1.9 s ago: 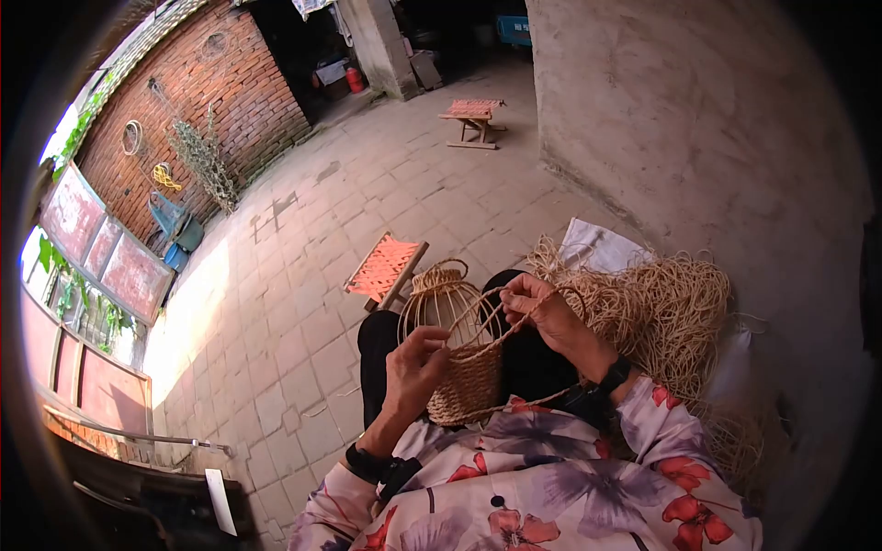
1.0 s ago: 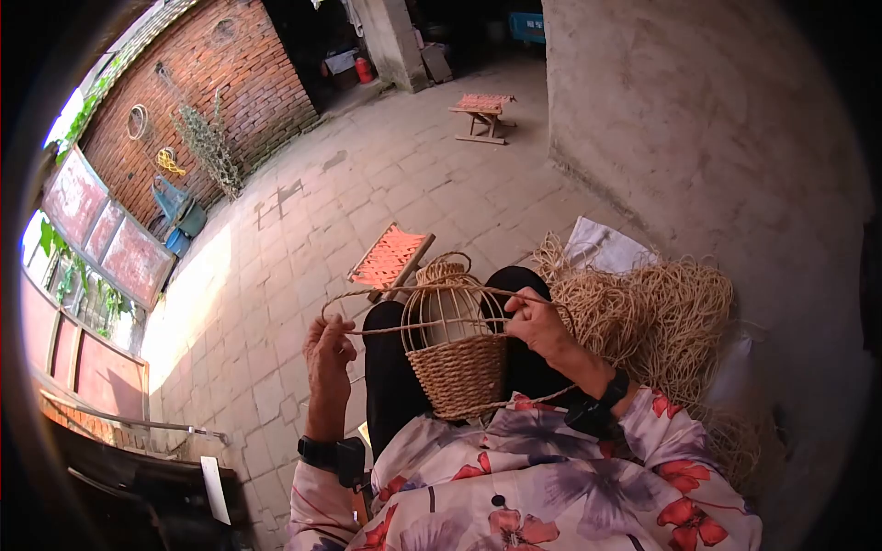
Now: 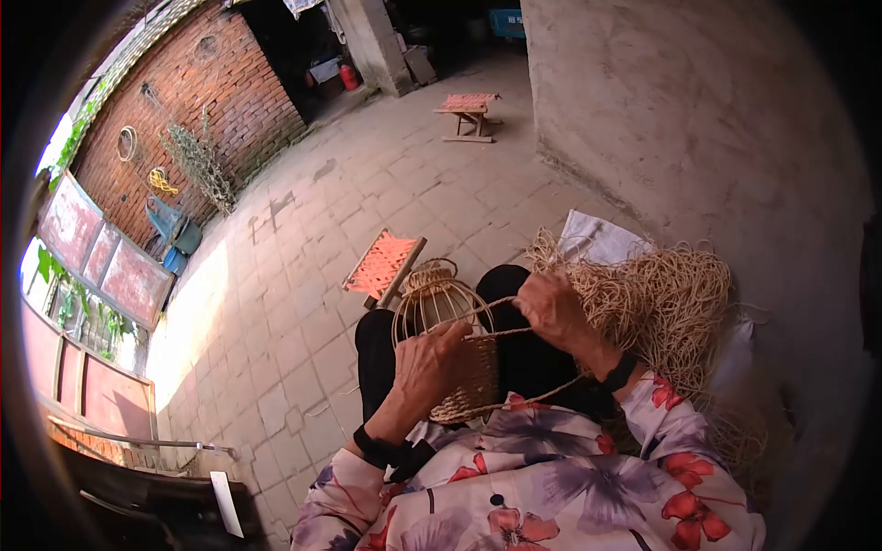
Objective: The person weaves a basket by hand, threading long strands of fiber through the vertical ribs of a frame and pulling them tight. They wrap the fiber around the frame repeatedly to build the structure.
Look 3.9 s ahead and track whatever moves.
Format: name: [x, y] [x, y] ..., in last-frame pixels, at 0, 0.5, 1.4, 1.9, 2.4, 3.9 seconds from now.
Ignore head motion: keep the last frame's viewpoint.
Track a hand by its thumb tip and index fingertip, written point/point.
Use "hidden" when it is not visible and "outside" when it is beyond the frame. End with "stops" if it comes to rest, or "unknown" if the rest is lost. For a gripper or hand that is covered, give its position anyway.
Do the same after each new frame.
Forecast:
long fiber strand: [507, 332] [515, 329] [484, 263] [469, 265] [473, 299] [489, 328]
left hand: [461, 348]/[463, 338] [439, 345]/[441, 333] [441, 345]/[438, 346] [419, 340]/[413, 331] [450, 340]/[456, 327] [436, 340]/[440, 336]
right hand: [519, 304]/[527, 303] [500, 345]/[489, 355] [441, 308]/[437, 303] [485, 318]/[489, 315] [487, 298]/[488, 296] [501, 340]/[505, 324]

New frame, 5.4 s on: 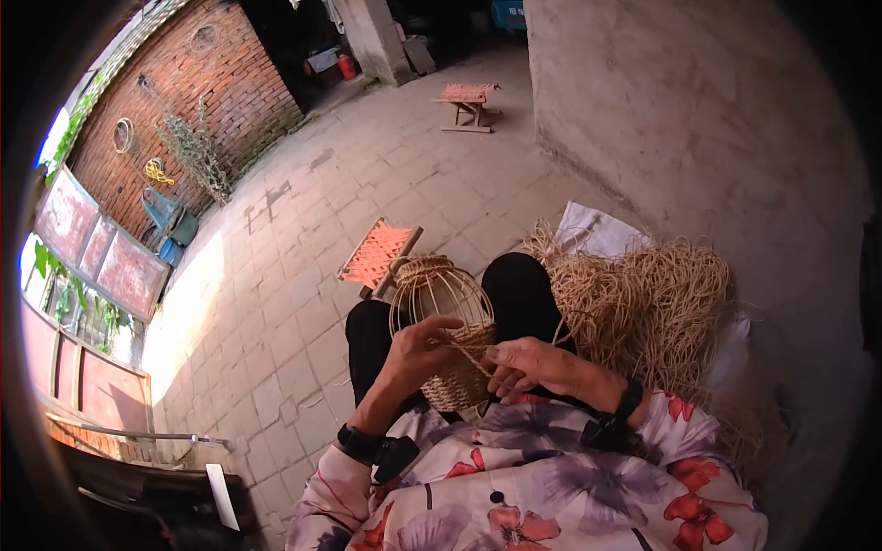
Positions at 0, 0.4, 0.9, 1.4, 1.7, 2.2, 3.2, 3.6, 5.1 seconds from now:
long fiber strand: [473, 358] [462, 367] [495, 351] [504, 351] [509, 351] [518, 351] [511, 367] [522, 366] [472, 361]
long fiber strand: [557, 333] [557, 333] [513, 294] [503, 273] [492, 279] [494, 286] [520, 287] [537, 297] [382, 323]
left hand: [453, 353]/[458, 329] [446, 352]/[449, 330] [444, 345]/[446, 326] [443, 343]/[445, 330] [438, 344]/[436, 333] [459, 332]/[464, 318] [427, 339]/[429, 330] [445, 337]/[449, 321] [422, 339]/[424, 333]
right hand: [494, 352]/[486, 370] [490, 350]/[475, 357] [495, 302]/[487, 319] [447, 306]/[451, 307] [452, 315]/[451, 302] [508, 299]/[513, 302] [587, 283]/[588, 278] [664, 279]/[666, 285] [448, 311]/[447, 297]

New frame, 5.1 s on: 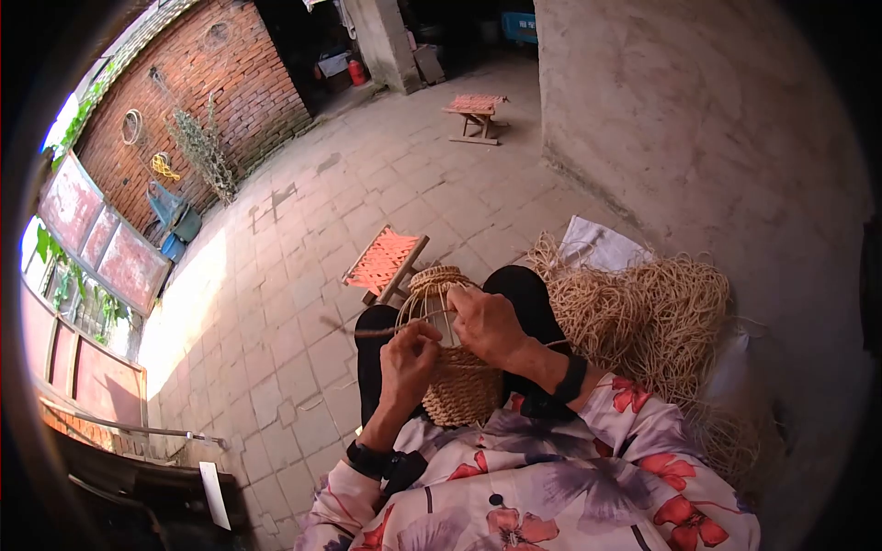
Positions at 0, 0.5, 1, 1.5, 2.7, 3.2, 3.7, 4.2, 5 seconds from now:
long fiber strand: [482, 368] [520, 363] [522, 377] [518, 379] [509, 379] [540, 385] stops
long fiber strand: [393, 328] [477, 330] [465, 340] [541, 326] [518, 315] [516, 326] [509, 268] [503, 264] [486, 282]
left hand: [431, 345]/[433, 340] [427, 347]/[429, 341] [407, 348]/[399, 347] [402, 352]/[394, 351] [404, 352]/[401, 351] [463, 335]/[468, 319] [449, 338]/[446, 326] [431, 345]/[429, 335] [470, 340]/[472, 324]
right hand: [458, 319]/[458, 305] [492, 313]/[495, 310] [478, 324]/[485, 328] [654, 279]/[664, 274] [532, 300]/[514, 311] [529, 317]/[528, 328] [479, 314]/[490, 306] [484, 328]/[489, 340] [490, 313]/[503, 310]

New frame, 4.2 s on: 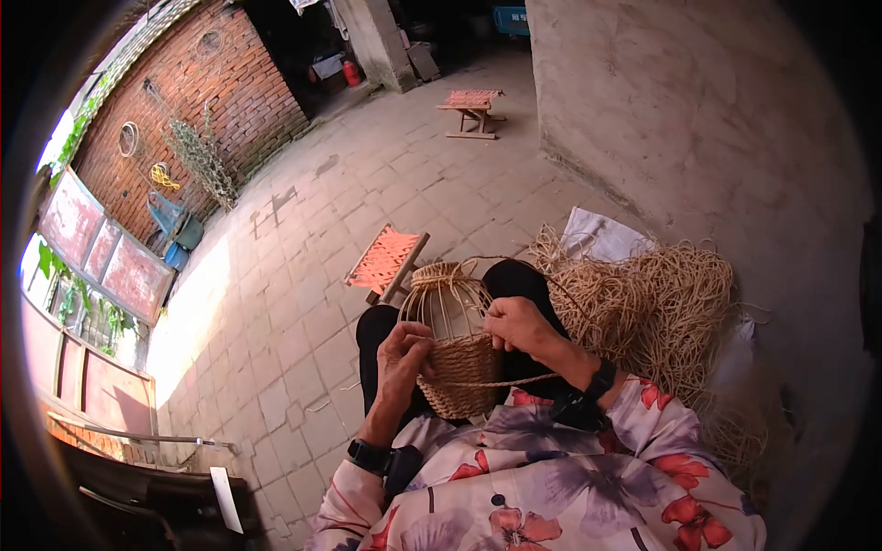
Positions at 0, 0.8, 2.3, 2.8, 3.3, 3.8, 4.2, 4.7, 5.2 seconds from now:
long fiber strand: [499, 259] [483, 278] [478, 305] [464, 312] [487, 311] [492, 315] [492, 316] [499, 315] [517, 292]
left hand: [429, 343]/[427, 333] [468, 336]/[469, 321] [453, 334]/[451, 320] [439, 338]/[433, 329] [484, 340]/[491, 323] [481, 325]/[485, 319] stops
right hand: [483, 324]/[488, 335] [489, 308]/[501, 305] [486, 308]/[497, 313] [484, 322]/[491, 328] [499, 316]/[502, 314] [495, 317]/[501, 318] [494, 314]/[496, 302] [501, 295]/[506, 284] [529, 290]/[530, 264]

